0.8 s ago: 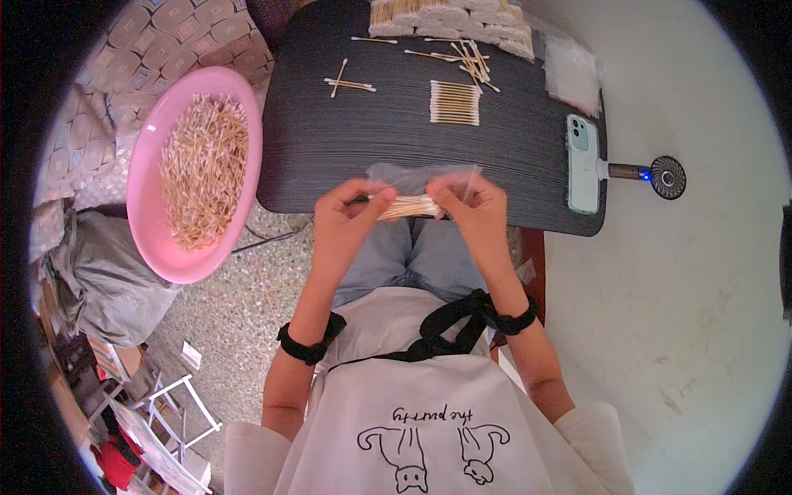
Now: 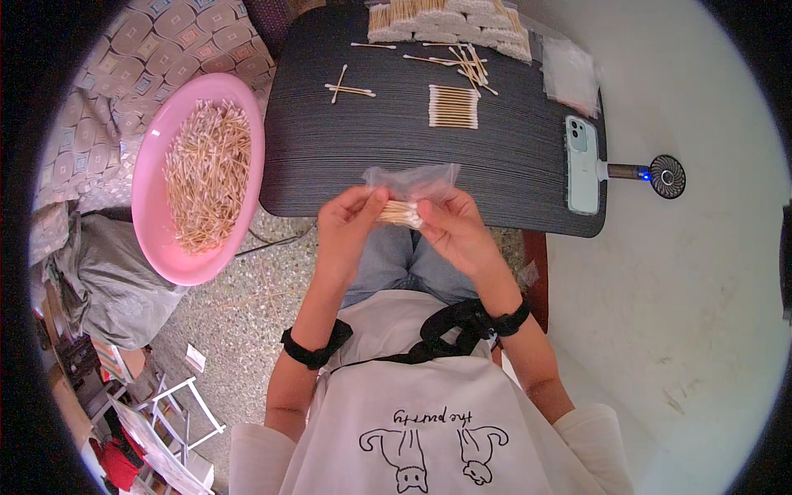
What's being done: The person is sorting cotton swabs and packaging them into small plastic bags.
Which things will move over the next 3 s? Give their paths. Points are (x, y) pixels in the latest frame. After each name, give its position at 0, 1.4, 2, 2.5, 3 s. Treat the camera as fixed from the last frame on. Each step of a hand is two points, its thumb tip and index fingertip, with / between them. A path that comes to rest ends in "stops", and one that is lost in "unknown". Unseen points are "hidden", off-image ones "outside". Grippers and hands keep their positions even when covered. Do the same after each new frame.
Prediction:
clear plastic bag with cotton swabs: (407, 198) (356, 153) (342, 144) stops
row of aligned cotton swabs: (453, 111) (453, 111) (456, 112) (457, 128) (456, 148)
left hand: (381, 192)/(390, 193) (330, 147)/(298, 124) (451, 152)/(450, 111) (451, 155)/(447, 118) (442, 162)/(450, 131)
right hand: (424, 203)/(413, 189) (387, 164)/(392, 142) (452, 142)/(462, 105) (458, 148)/(464, 115) (466, 165)/(465, 135)

